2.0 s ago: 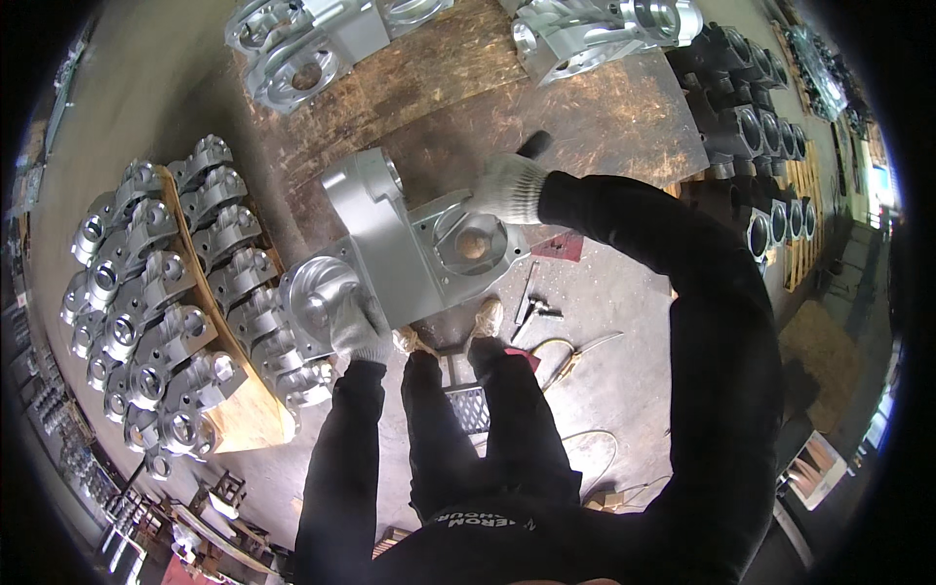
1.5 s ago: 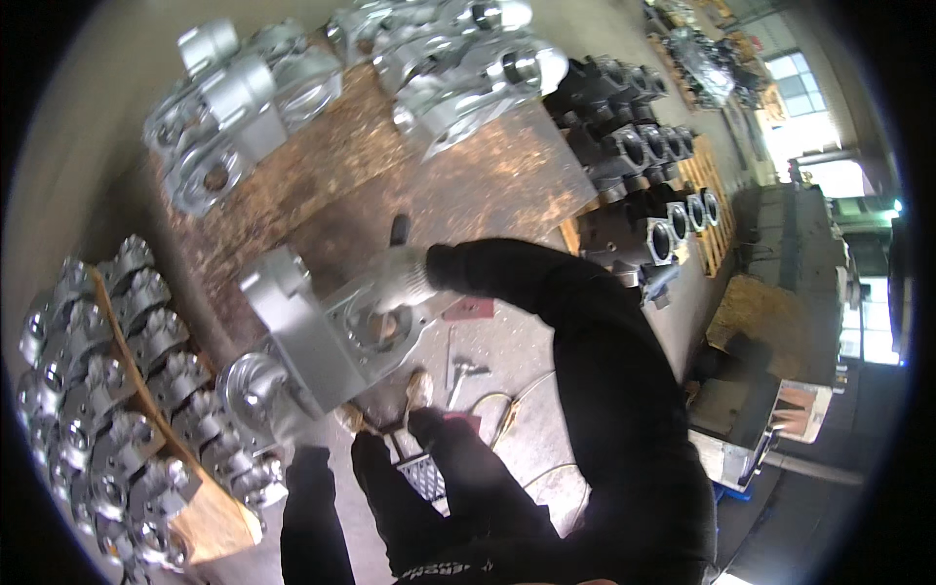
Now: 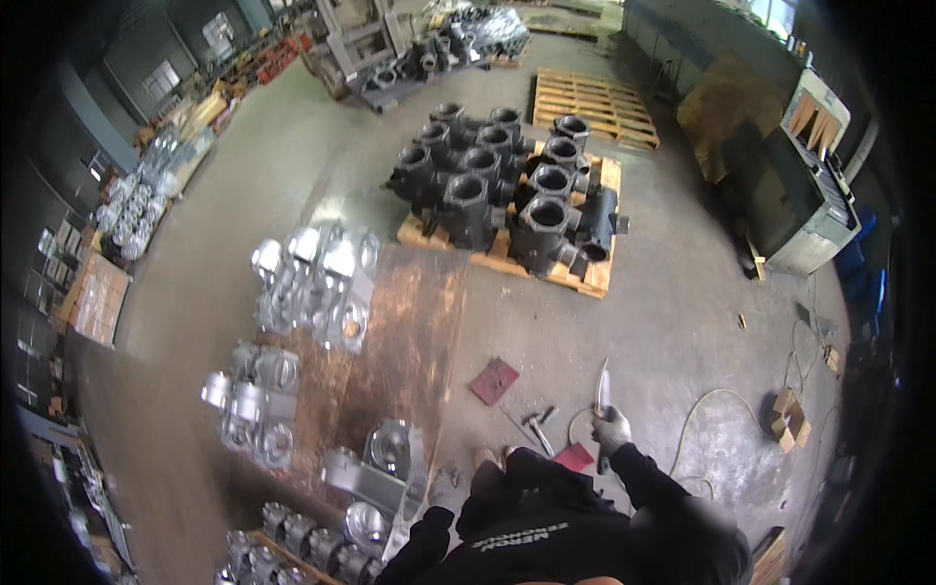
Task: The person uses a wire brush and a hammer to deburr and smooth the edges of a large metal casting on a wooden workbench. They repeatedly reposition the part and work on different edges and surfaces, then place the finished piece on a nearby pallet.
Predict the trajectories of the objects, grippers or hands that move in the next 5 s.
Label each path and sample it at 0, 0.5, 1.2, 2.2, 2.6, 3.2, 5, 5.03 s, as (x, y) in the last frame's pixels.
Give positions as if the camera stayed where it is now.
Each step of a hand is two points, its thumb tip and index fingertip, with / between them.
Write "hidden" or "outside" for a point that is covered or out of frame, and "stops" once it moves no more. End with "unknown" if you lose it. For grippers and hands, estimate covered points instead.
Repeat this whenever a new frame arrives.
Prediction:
flat file with black handle: (604, 409) (702, 410) (699, 177) (664, 196) (643, 157) (695, 174) (684, 170) (685, 169)
left hand: (462, 476)/(452, 466) (475, 387)/(467, 385) (701, 211)/(692, 201) (676, 200)/(675, 199) (656, 159)/(654, 159) (701, 171)/(702, 170) (690, 167)/(690, 168) (692, 167)/(692, 168)
right hand: (592, 420)/(596, 414) (702, 400)/(701, 397) (694, 183)/(690, 185) (654, 3)/outside outside outside (660, 82)/(655, 81) (660, 81)/(654, 79)

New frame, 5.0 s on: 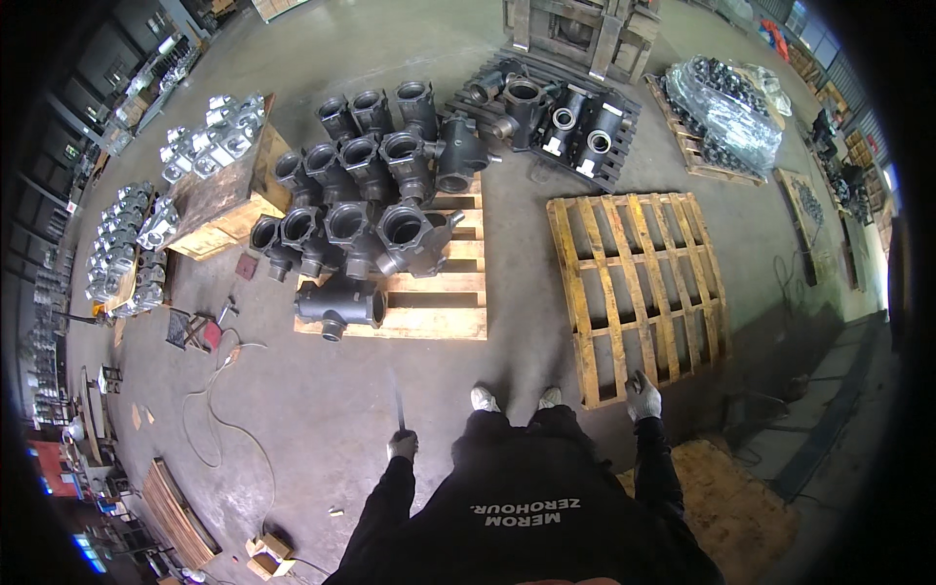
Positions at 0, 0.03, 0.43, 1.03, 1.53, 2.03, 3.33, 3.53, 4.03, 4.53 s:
flat file with black handle: (401, 418) (403, 421) (415, 430) (445, 416) (442, 358) (442, 354) (449, 426) (432, 440) (371, 496) (311, 493)
left hand: (415, 433)/(412, 432) (417, 436)/(414, 436) (428, 446)/(426, 445) (460, 438)/(457, 437) (452, 384)/(450, 384) (454, 377)/(453, 378) (472, 448)/(467, 446) (456, 461)/(453, 458) (391, 507)/(389, 507) (319, 498)/(325, 501)
right hand: (629, 386)/(639, 375) (628, 384)/(638, 372) (627, 384)/(639, 369) (637, 364)/(646, 352) (637, 351)/(647, 340) (650, 341)/(660, 332) (634, 342)/(638, 342) (624, 321)/(626, 319) (548, 371)/(559, 363) (399, 342)/(412, 335)

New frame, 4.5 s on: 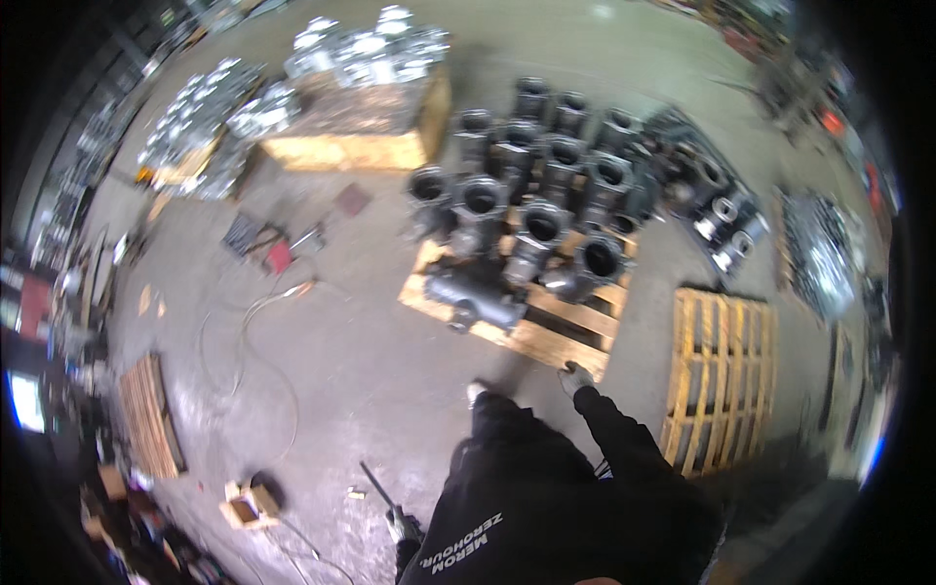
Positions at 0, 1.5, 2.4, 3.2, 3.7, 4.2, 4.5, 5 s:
flat file with black handle: (382, 494) (276, 113) (295, 118) (281, 121) (272, 118) (294, 104) (291, 103) (264, 125)
left hand: (393, 503)/(395, 505) (208, 196)/(210, 198) (244, 125)/(243, 122) (247, 125)/(247, 123) (247, 128)/(247, 125) (244, 126)/(244, 125) (244, 122)/(245, 122) (247, 115)/(250, 113)
right hand: (558, 371)/(566, 367) (288, 136)/(300, 130) (290, 135)/(300, 126) (276, 124)/(282, 126) (272, 120)/(274, 118) (292, 108)/(293, 101) (286, 121)/(289, 110) (266, 143)/(270, 135)

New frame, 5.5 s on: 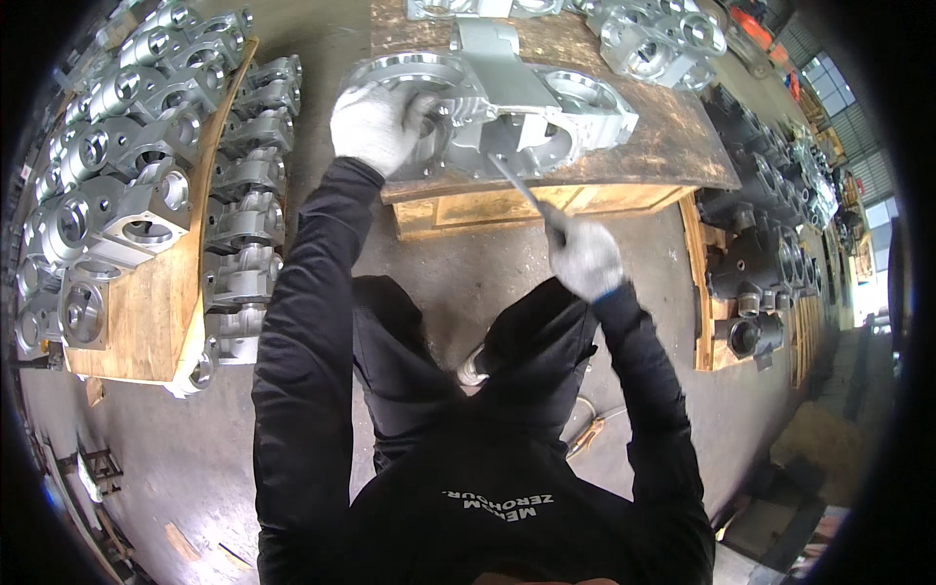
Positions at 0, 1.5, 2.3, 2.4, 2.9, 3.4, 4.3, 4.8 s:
large silver metal casting: (497, 110) (476, 111) stops
flat file with black handle: (528, 195) (570, 380) (590, 379) (590, 379) (590, 379) hidden hidden hidden
metal ball-peen hammer: (554, 357) (554, 357) (554, 357) (554, 357) hidden hidden (661, 311) (501, 288)
long flat steel chisel: (557, 320) (557, 320) (557, 320) (557, 320) (568, 317) (626, 291) (561, 179) (537, 153)
left hand: (430, 95)/(415, 91) (253, 157)/(270, 149) (465, 284)/(469, 291) (479, 286)/(482, 296) (504, 280)/(496, 276) (642, 298)/(628, 279) (556, 151)/(559, 164) (548, 136)/(554, 156)
right hand: (553, 226)/(543, 205) (533, 402)/(550, 399) (522, 364)/(531, 371) (520, 374)/(529, 381) (545, 372)/(551, 364) (600, 355)/(601, 342) (648, 316)/(645, 296) (511, 341)/(507, 296)

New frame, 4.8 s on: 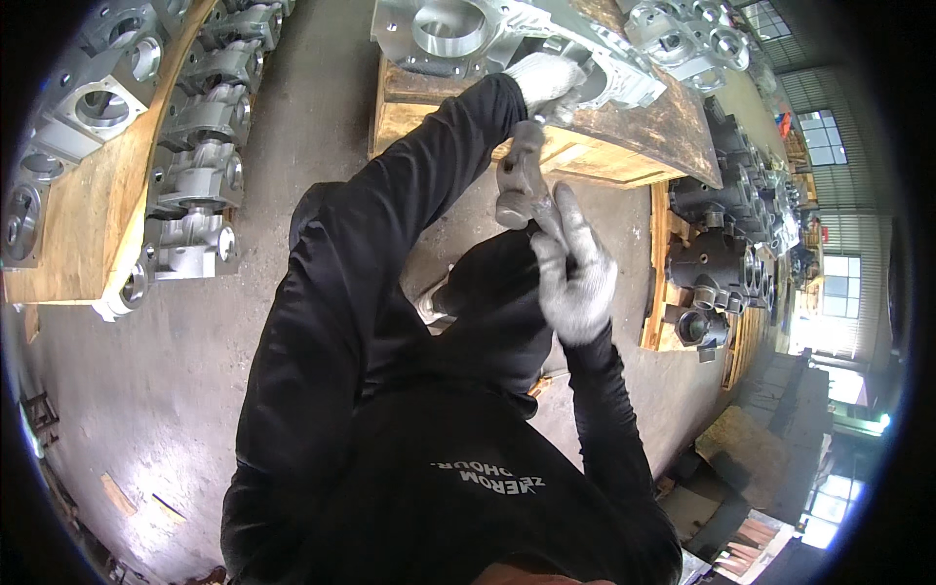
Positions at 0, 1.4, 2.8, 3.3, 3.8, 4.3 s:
metal ball-peen hammer: (538, 202) (561, 194) (570, 264) (543, 211) (636, 272) (634, 288)
long flat steel chisel: (553, 94) (551, 88) (519, 116) (528, 110) (605, 131) (607, 130)
left hand: (580, 77)/(579, 98) (581, 71)/(584, 78) (564, 98)/(562, 105) (567, 96)/(565, 106) (607, 121)/(608, 125) (614, 109)/(616, 115)
right hand: (524, 268)/(540, 214) (557, 261)/(567, 220) (563, 296)/(585, 252) (545, 259)/(556, 218) (618, 294)/(610, 280) (600, 310)/(617, 292)

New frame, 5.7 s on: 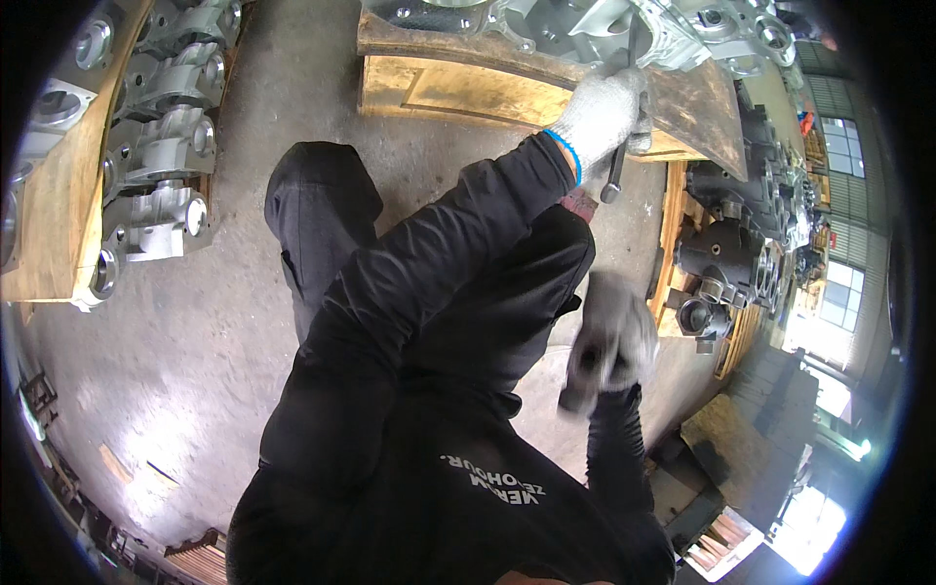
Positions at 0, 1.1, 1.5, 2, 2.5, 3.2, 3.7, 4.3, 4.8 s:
metal ball-peen hammer: (600, 344) (634, 289) (625, 263) (634, 196) (667, 124) (706, 209) (715, 229) (695, 205) (653, 192)
long flat steel chisel: (623, 110) (604, 89) (553, 120) (574, 119) (593, 74) (578, 60) (584, 60) (591, 70) (583, 57)
left hand: (639, 76)/(643, 90) (618, 66)/(623, 73) (583, 120)/(536, 64) (566, 103)/(536, 55) (602, 101)/(646, 68) (614, 105)/(615, 91) (626, 107)/(625, 90) (625, 110)/(625, 93) (613, 94)/(616, 73)
right hand: (596, 311)/(606, 284) (612, 305)/(603, 304) (609, 291)/(606, 259) (599, 211)/(608, 202) (640, 131)/(642, 129) (713, 213)/(693, 190) (728, 236)/(708, 212) (708, 216)/(685, 199) (684, 203)/(652, 195)

